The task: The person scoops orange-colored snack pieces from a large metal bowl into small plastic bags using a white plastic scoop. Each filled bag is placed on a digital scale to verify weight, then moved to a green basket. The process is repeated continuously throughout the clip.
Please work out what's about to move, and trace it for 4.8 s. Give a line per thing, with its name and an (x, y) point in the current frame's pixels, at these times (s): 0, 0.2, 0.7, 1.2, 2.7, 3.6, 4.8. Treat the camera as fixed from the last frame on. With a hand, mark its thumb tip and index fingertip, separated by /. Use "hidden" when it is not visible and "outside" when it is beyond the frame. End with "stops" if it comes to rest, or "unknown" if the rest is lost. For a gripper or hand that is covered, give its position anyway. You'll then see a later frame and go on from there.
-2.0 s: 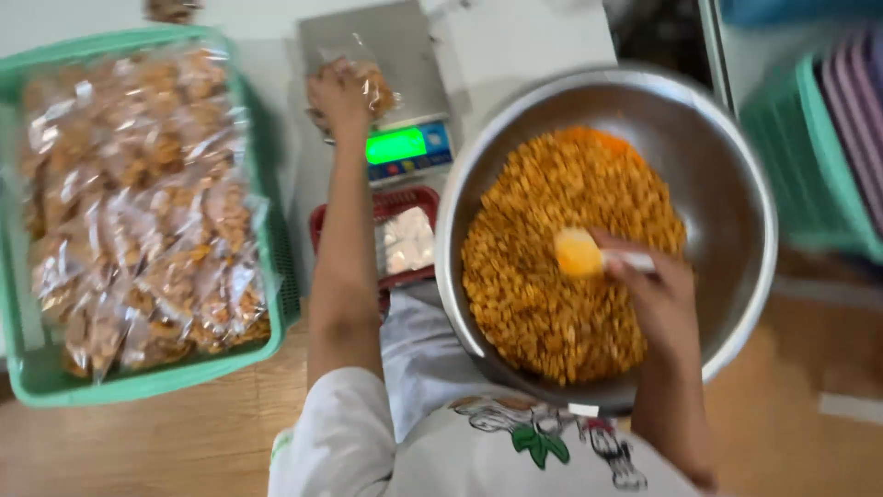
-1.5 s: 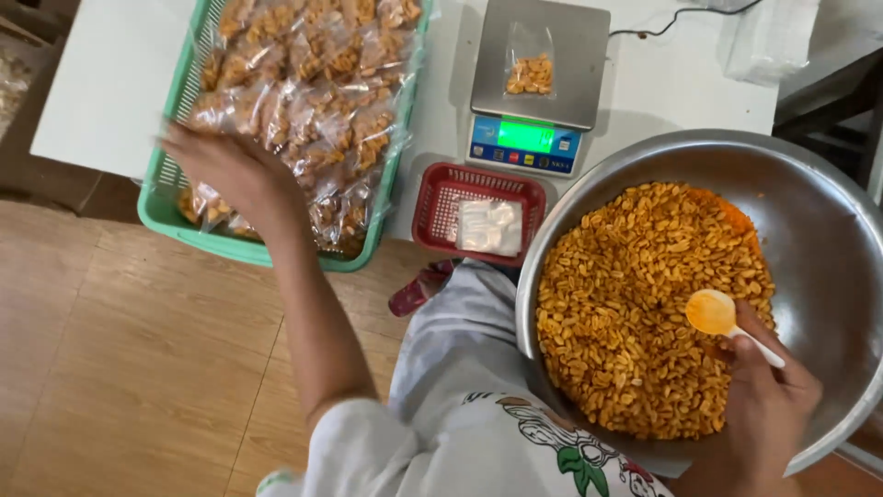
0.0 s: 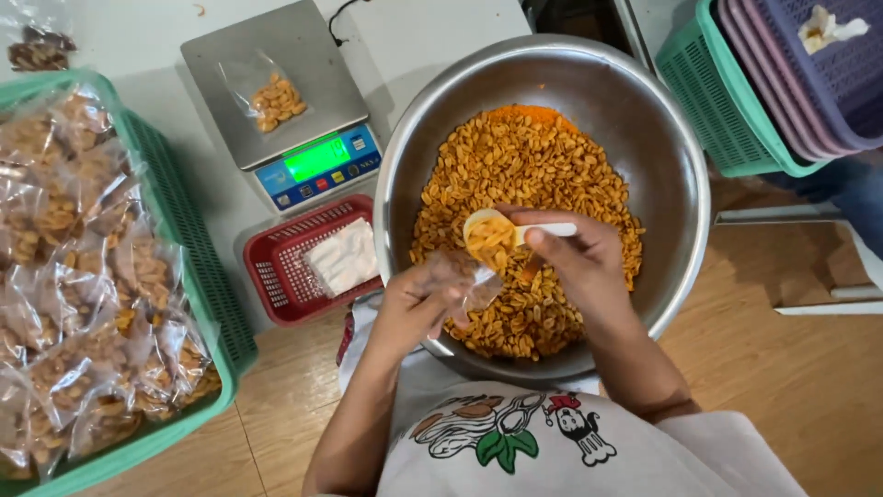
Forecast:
white plastic scoop: (505, 235) (462, 259) (479, 254) (556, 214) (483, 280) (464, 260) (444, 259)
small clear snack bag: (466, 287) (456, 295) (434, 302) (357, 166) (275, 115) stops
small clear snack bag: hidden hidden hidden hidden hidden (452, 301) (330, 268)
left hand: (460, 287)/(466, 283) (463, 289)/(453, 249) (461, 318)/(454, 282) (343, 154)/(330, 142) (312, 249)/(294, 248) (468, 302)/(460, 255) (324, 269)/(335, 235)
right hand: (523, 239)/(515, 219) (494, 276)/(472, 263) (497, 257)/(481, 246) (564, 234)/(569, 212) (487, 287)/(478, 281) (499, 289)/(473, 279) (457, 254)/(437, 252)

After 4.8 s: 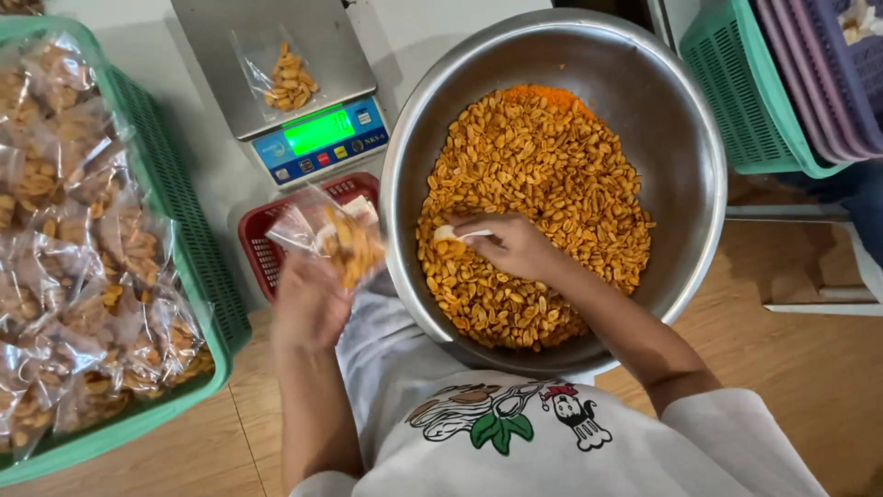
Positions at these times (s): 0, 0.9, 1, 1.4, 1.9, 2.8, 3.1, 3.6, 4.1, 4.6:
white plastic scoop: (454, 237) (541, 219) (548, 202) (556, 203) (616, 185) (573, 193) (431, 210) (506, 254) (493, 256) (466, 249)
small clear snack bag: (283, 76) (229, 54) (168, 23) (420, 220) (392, 139) (281, 70) stops
small clear snack bag: (338, 242) (279, 59) (278, 71) (278, 71) (278, 71) outside hidden hidden hidden hidden
small clear snack bag: hidden hidden hidden hidden hidden hidden hidden hidden (356, 239) (452, 282)
left hand: (332, 243)/(343, 206) (233, 41)/(213, 40) (156, 30)/(124, 23) (429, 249)/(425, 214) (367, 127)/(367, 119) outside (159, 270)/(115, 270) (325, 232)/(298, 204) (376, 245)/(376, 240) (480, 281)/(466, 234)
right hand: (468, 232)/(448, 229) (564, 232)/(559, 213) (565, 220)/(559, 203) (573, 224)/(565, 209) (626, 206)/(631, 185) (588, 213)/(586, 196) (462, 231)/(449, 225) (497, 267)/(488, 262) (507, 245)/(501, 236) (501, 273)/(486, 269)

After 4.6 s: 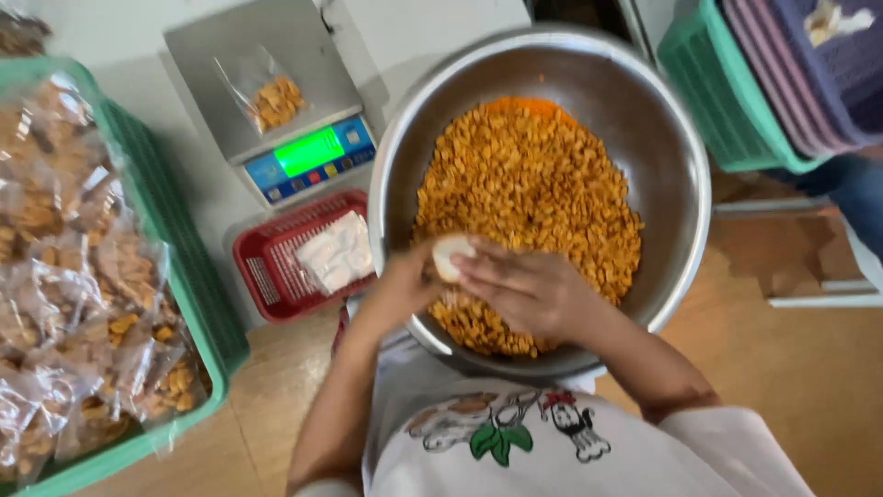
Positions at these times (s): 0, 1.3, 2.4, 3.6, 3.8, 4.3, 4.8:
white plastic scoop: (454, 257) (534, 226) (580, 204) (638, 222) (632, 225) stops
small clear snack bag: (270, 97) (228, 94) (348, 135) (272, 93) stops
small clear snack bag: (441, 290) (276, 94) (267, 97) (480, 268) (478, 265) (469, 264) (482, 280)
left hand: (470, 288)/(454, 243) (234, 74)/(229, 74) (329, 130)/(352, 133) (481, 260)/(497, 227) (473, 252)/(490, 222) (467, 247)/(483, 220) (464, 237)/(506, 247)
right hand: (488, 279)/(474, 276) (554, 235)/(551, 220) (590, 222)/(596, 207) (652, 240)/(656, 226) (646, 244)/(650, 232) (645, 247)/(651, 235) (644, 240)/(648, 225)

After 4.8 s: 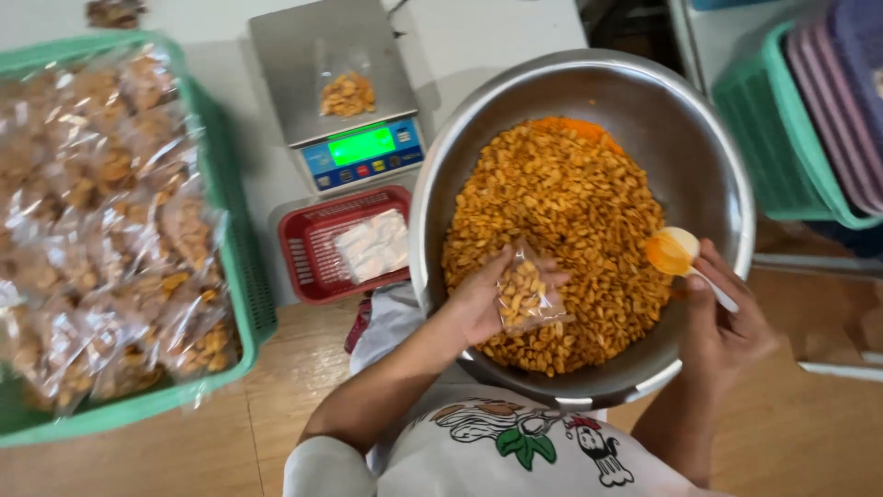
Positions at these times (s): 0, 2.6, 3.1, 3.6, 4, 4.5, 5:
white plastic scoop: (680, 258) (732, 240) (734, 236) (735, 232) (601, 214) (503, 264) (477, 248)
small clear snack bag: (346, 88) (362, 67) outside outside outside outside hidden
left hand: (511, 247)/(550, 263) (338, 47)/(344, 43) outside outside (208, 281)/(160, 241) (267, 413)/(175, 361) (260, 271)/(195, 269)
right hand: (696, 275)/(702, 261) (734, 267)/(745, 246) unknown

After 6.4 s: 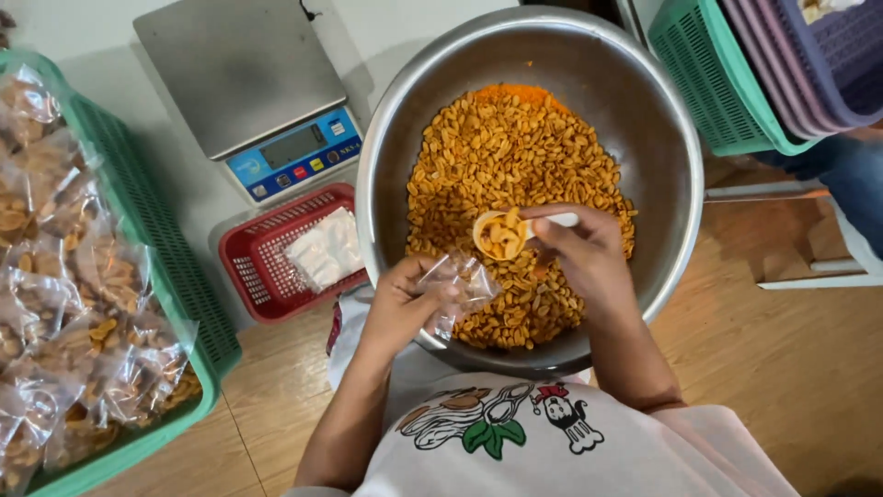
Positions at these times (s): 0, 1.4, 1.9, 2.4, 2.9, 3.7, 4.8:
white plastic scoop: (513, 232) (479, 215) (560, 243) (594, 267) (531, 248) (612, 218) (492, 220)
small clear snack bag: (459, 289) (259, 90) (240, 91) stops
small clear snack bag: hidden hidden hidden (280, 233) (471, 293) (374, 145) (490, 284)
left hand: (457, 290)/(449, 274) (230, 56)/(228, 64) (332, 252)/(302, 229) (296, 247)/(278, 221) (474, 292)/(475, 278) (329, 159)/(329, 142) (506, 261)/(506, 248)
right hand: (536, 226)/(528, 211) (493, 225)/(500, 239) (566, 267)/(571, 244) (599, 289)/(596, 283) (552, 245)/(547, 235) (624, 243)/(639, 220) (506, 226)/(497, 211)

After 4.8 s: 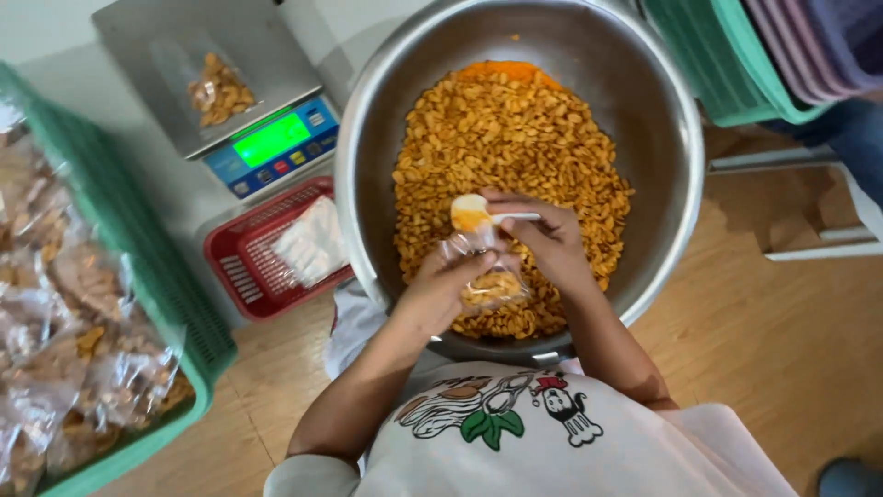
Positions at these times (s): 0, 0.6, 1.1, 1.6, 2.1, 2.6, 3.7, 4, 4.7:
white plastic scoop: (481, 214) (559, 221) (569, 234) (588, 226) (602, 218) (637, 212) (643, 179) (651, 188) (615, 185)
large green plastic basket: (72, 311) (72, 311) (72, 311) (72, 311) (72, 311) (72, 311) (72, 311) (45, 308) outside
small clear snack bag: (214, 87) (169, 58) (407, 210) (482, 254) (321, 110) (262, 99) hidden hidden hidden
small clear snack bag: (486, 276) (238, 78) (229, 86) (229, 86) (229, 86) hidden hidden hidden hidden
left hand: (498, 255)/(500, 240) (165, 34)/(156, 32) (424, 199)/(410, 167) (481, 221)/(495, 214) (281, 101)/(298, 91) unknown
right hand: (496, 220)/(487, 204) (580, 227)/(575, 205) (583, 242)/(580, 221) (611, 237)/(605, 218) (625, 231)/(619, 208) (654, 236)/(646, 194) (642, 208)/(652, 171) (677, 200)/(663, 172) (646, 197)/(627, 172)

